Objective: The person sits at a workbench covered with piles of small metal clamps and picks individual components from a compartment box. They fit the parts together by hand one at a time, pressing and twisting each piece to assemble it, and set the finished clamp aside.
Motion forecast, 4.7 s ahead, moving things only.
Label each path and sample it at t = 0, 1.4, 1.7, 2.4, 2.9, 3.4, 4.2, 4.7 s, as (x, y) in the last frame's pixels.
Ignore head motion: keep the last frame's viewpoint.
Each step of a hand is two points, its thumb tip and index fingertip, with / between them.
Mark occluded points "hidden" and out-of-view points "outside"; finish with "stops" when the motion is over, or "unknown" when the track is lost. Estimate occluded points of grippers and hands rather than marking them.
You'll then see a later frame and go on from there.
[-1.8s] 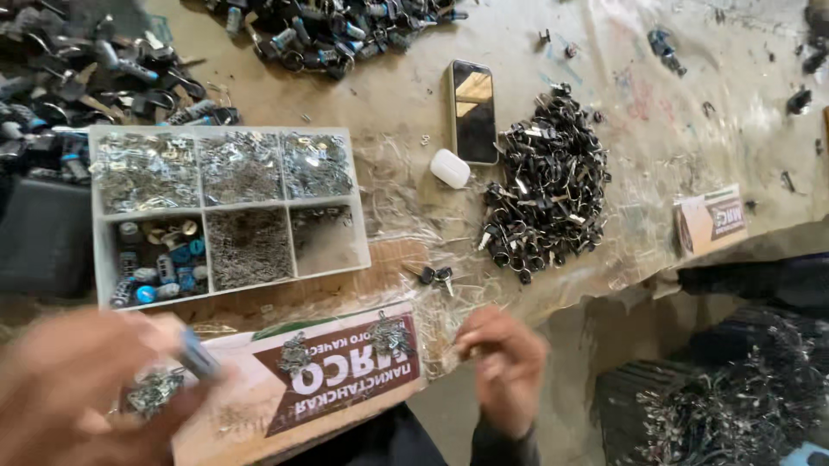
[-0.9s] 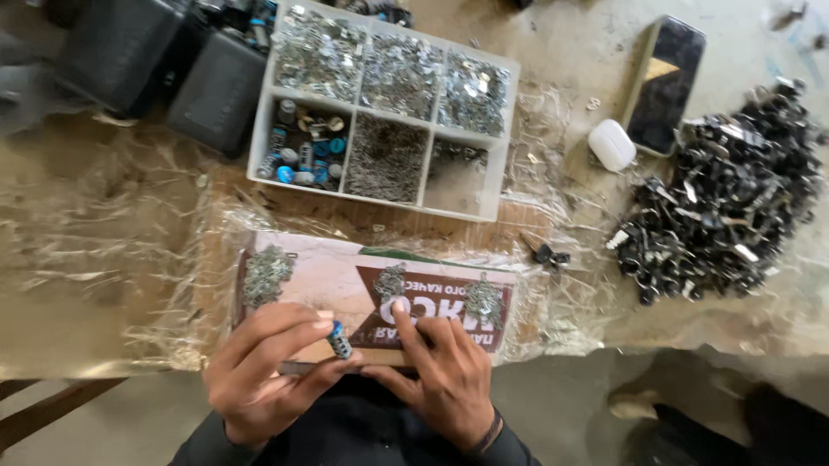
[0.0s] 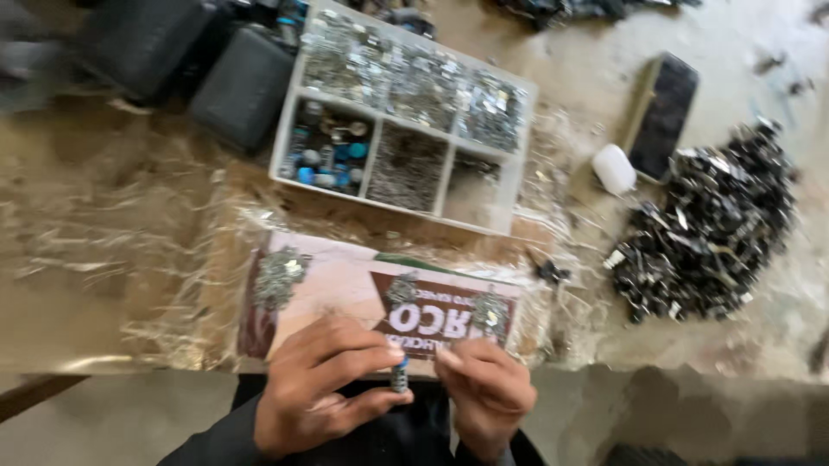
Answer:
grey lock cylinder with blue cap: (400, 374) (229, 326) (211, 334) (332, 358) (372, 348) (371, 344) (366, 345) (228, 323)
left hand: (403, 398)/(392, 354) (247, 344)/(209, 310) (232, 345)/(183, 313) (336, 377)/(320, 332) (377, 371)/(363, 329) (369, 368)/(363, 324) (363, 368)/(360, 326) (243, 337)/(200, 298)
right hand: (435, 361)/(445, 352) (328, 373)/(335, 332) (284, 358)/(315, 262) (385, 423)/(380, 410) (398, 351)/(404, 345) (393, 348)/(397, 338) (392, 344)/(401, 311) (296, 326)/(321, 265)

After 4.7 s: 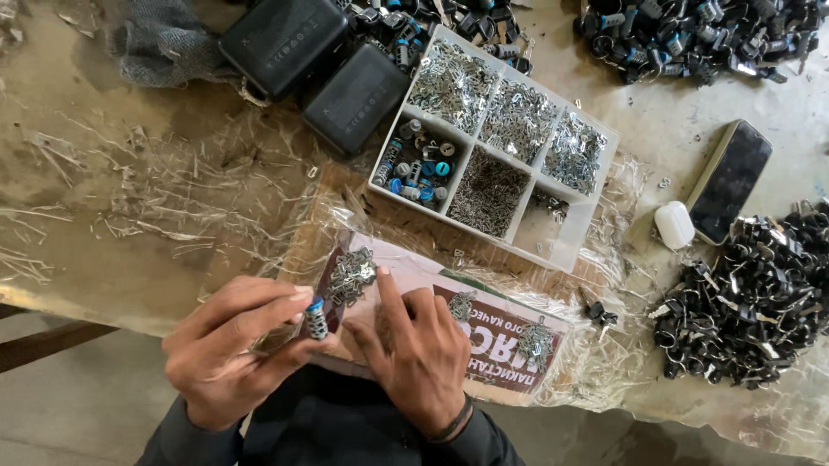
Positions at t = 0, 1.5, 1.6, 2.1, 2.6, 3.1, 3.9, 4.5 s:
grey lock cylinder with blue cap: (316, 320) (418, 362) (435, 364) (452, 373) (420, 374) (336, 333) (420, 368) (436, 362)
left hand: (325, 334)/(299, 292) (413, 378)/(411, 341) (424, 382)/(427, 342) (439, 391)/(448, 356) (418, 392)/(411, 349) (347, 352)/(324, 314) (423, 387)/(416, 342) (428, 378)/(430, 342)
right hand: (355, 328)/(388, 275) (459, 391)/(468, 386) (468, 363)/(482, 364) (454, 369)/(468, 369) (416, 366)/(429, 351) (358, 357)/(397, 288) (450, 365)/(460, 359) (452, 370)/(463, 367)

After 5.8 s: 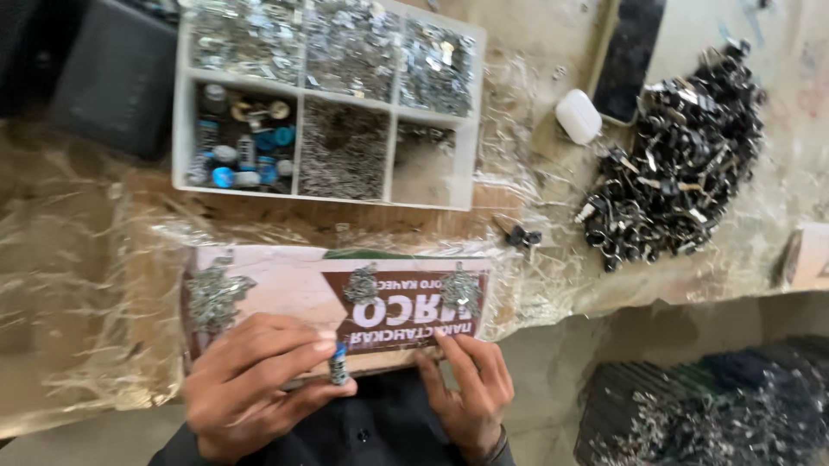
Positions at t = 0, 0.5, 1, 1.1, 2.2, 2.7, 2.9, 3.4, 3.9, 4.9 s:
grey lock cylinder with blue cap: (338, 364) (345, 364) (352, 365) (354, 366) (373, 369) (360, 362) (283, 372) (268, 335) (356, 337) (389, 350)
left hand: (352, 387)/(323, 342) (352, 390)/(328, 343) (357, 389)/(338, 345) (360, 390)/(341, 345) (370, 393)/(361, 350) (360, 390)/(349, 354) (299, 392)/(258, 361) (279, 349)/(242, 314) (363, 356)/(344, 320) (380, 372)/(371, 334)
right hand: (419, 353)/(441, 332) (388, 371)/(437, 320) (392, 371)/(401, 344) (400, 375)/(394, 361) (388, 366)/(398, 362) (377, 354)/(379, 325) (312, 343)/(320, 302) (345, 334)/(349, 310) (387, 327)/(400, 323) (401, 351)/(409, 351)

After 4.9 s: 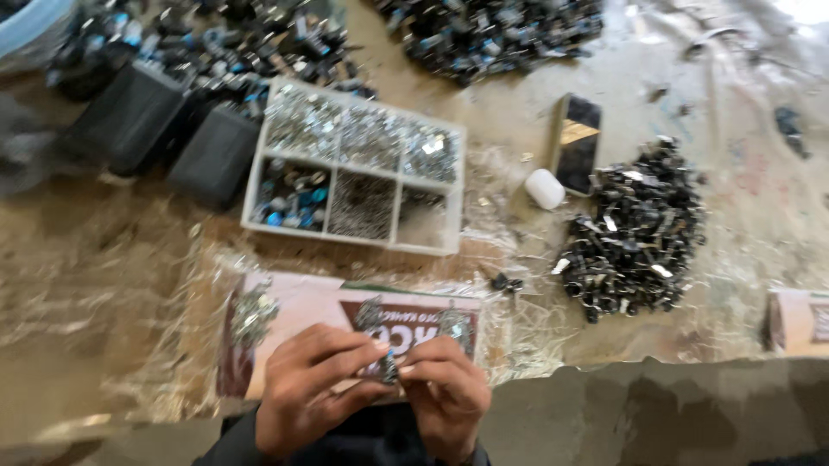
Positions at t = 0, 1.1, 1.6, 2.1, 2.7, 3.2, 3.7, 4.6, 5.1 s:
grey lock cylinder with blue cap: (389, 366) hidden (413, 342) (390, 338) hidden hidden hidden hidden hidden
black-headed keys on a ring: (505, 282) (516, 291) (452, 338) (416, 341) hidden hidden hidden hidden hidden
left hand: (381, 390)/(375, 349) (387, 347)/(396, 330) (398, 351)/(408, 328) (383, 357)/(362, 305) (308, 346)/(276, 303) (338, 349)/(320, 317) (393, 391)/(404, 366) (282, 255)/(302, 227) (339, 278)/(361, 242)
right hand: (399, 374)/(406, 371) (505, 296)/(516, 286) (446, 346)/(456, 330) (417, 346)/(415, 324) (492, 344)/(485, 327) (418, 413)/(436, 393) (427, 385)/(453, 352) (463, 355)/(463, 339) (418, 306)/(432, 281)

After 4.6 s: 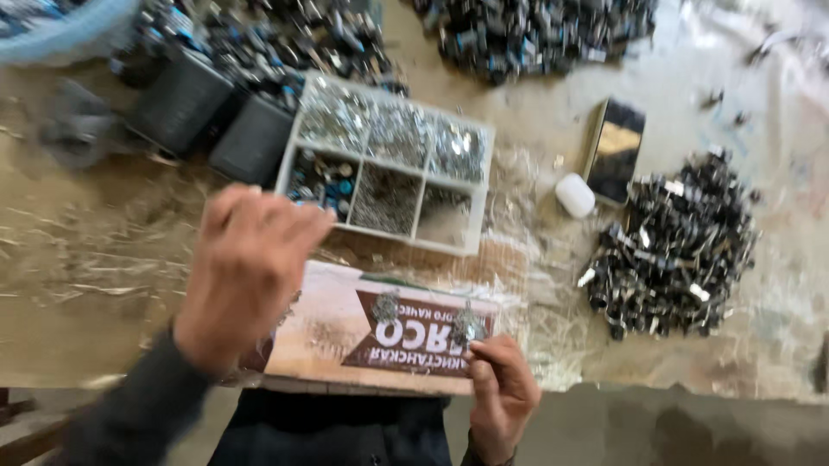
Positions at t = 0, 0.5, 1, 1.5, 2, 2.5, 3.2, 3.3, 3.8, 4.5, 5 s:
grey lock cylinder with blue cap: hidden (387, 238) (417, 241) (384, 184) (386, 171) (380, 174) (386, 184) (387, 183) (387, 177) (373, 189) (375, 187)
left hand: (303, 243)/(324, 217) (352, 269)/(375, 235) (407, 260)/(401, 249) (367, 205)/(381, 159) (378, 193)/(378, 151) (379, 194)/(376, 151) (369, 201)/(381, 164) (364, 207)/(382, 170) (378, 202)/(375, 164) stops
right hand: (474, 358)/(475, 342) (429, 304)/(446, 280) (425, 251)/(426, 228) (416, 187)/(433, 162) (412, 162)/(420, 161) (403, 178)/(399, 179) (393, 192)/(395, 185) (391, 192)/(391, 184) (406, 180)/(406, 185) (399, 184)/(396, 188) (394, 189)/(392, 174)

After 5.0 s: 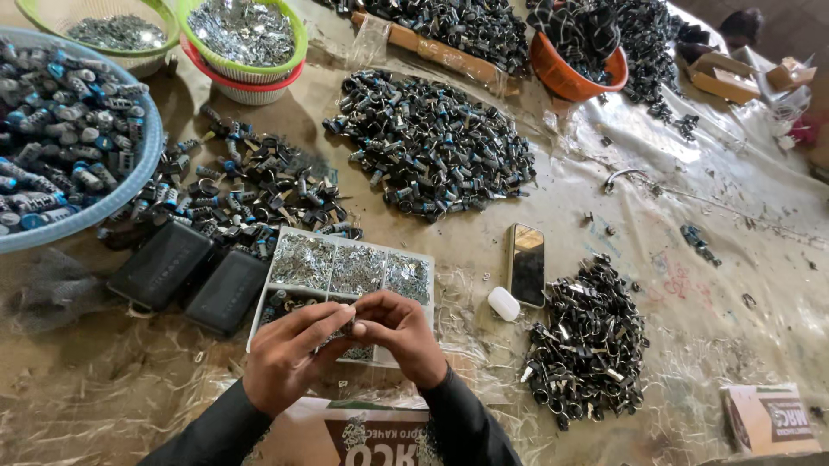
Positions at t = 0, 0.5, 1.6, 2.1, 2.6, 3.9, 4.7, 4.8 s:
left hand: (344, 343)/(348, 309) (343, 330)/(347, 297) (348, 334)/(337, 306) (346, 335)/(339, 308) (343, 334)/(340, 308) (345, 339)/(342, 310) (341, 326)/(339, 300) (340, 327)/(341, 300)
right hand: (357, 325)/(354, 311) (357, 306)/(362, 301) (363, 316)/(361, 324) (356, 319)/(359, 322) (354, 321)/(357, 326) (363, 311)/(362, 307) (356, 317)/(354, 312) (357, 317)/(355, 311)

